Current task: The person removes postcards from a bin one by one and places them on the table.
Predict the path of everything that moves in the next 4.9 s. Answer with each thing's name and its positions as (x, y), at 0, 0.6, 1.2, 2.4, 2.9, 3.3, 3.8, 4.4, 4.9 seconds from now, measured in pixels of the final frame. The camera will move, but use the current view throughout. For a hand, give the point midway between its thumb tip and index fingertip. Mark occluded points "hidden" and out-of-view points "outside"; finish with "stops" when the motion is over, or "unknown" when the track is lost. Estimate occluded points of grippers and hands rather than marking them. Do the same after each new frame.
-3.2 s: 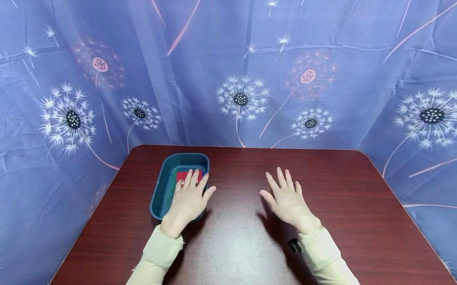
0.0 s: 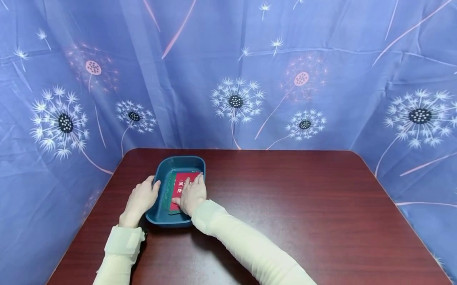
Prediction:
red postcard with white text: (185, 192) (182, 190) (179, 193) (182, 182) (207, 176) (227, 178) (236, 185) (233, 190) (233, 191)
right hand: (182, 190) (179, 189) (182, 188) (188, 173) (215, 170) (235, 172) (244, 179) (242, 183) (242, 185)

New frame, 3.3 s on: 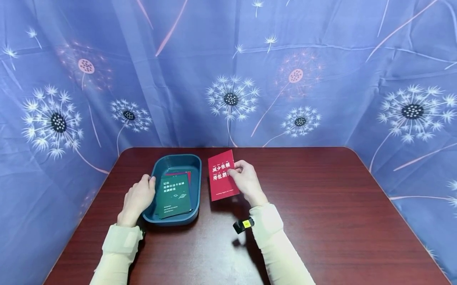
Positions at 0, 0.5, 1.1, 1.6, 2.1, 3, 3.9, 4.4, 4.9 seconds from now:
red postcard with white text: (223, 176) (232, 183) (229, 188) (229, 188) (229, 190) stops
right hand: (231, 170) (241, 177) (238, 181) (238, 183) (243, 183) (244, 181) (212, 181) (196, 184) (182, 191)

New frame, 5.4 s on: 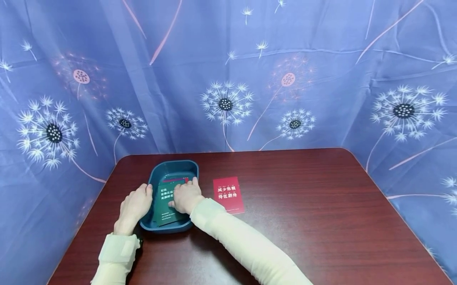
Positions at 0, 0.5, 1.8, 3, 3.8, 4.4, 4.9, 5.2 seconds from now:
green postcard with planet drawing: (172, 203) (171, 203) (172, 196) (194, 186) (230, 185) (239, 191) (234, 194) (235, 195)
right hand: (175, 196) (174, 194) (177, 185) (202, 180) (240, 182) (248, 189) (245, 192) (246, 194)

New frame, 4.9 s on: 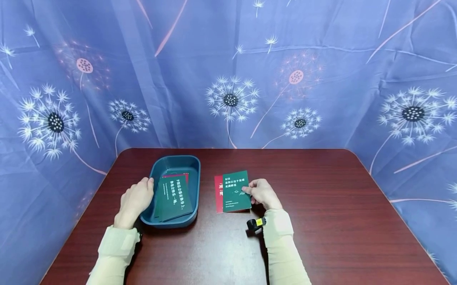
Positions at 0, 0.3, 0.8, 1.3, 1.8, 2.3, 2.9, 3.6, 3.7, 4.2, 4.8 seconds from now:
right hand: (247, 190) (248, 192) (249, 193) (249, 187) (244, 180) (222, 184) (186, 190) (176, 197) (175, 195) (171, 193) (176, 187)

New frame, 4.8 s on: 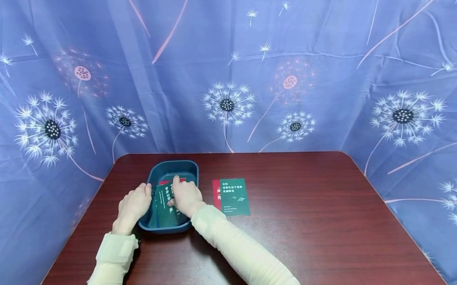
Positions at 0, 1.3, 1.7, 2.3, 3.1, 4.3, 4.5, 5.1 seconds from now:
green postcard with sideways text: (171, 205) (175, 193) (186, 188) (219, 186) (246, 190) (246, 196) stops
right hand: (173, 192) (180, 177) (196, 175) (229, 176) (255, 182) (260, 182) (261, 182) (250, 175)

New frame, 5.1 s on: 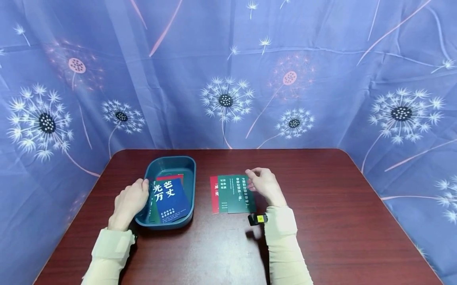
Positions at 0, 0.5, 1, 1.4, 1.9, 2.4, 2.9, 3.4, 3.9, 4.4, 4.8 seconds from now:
blue postcard with white characters: (170, 201) (170, 201) (170, 201) (170, 201) (170, 201) (168, 201) (165, 201) (163, 199) (159, 196) (162, 183) (170, 187)
right hand: (248, 172) (214, 170) (183, 173) (174, 172) (174, 176) (177, 176) (177, 178) (175, 182) (165, 193) (170, 189) (176, 183)

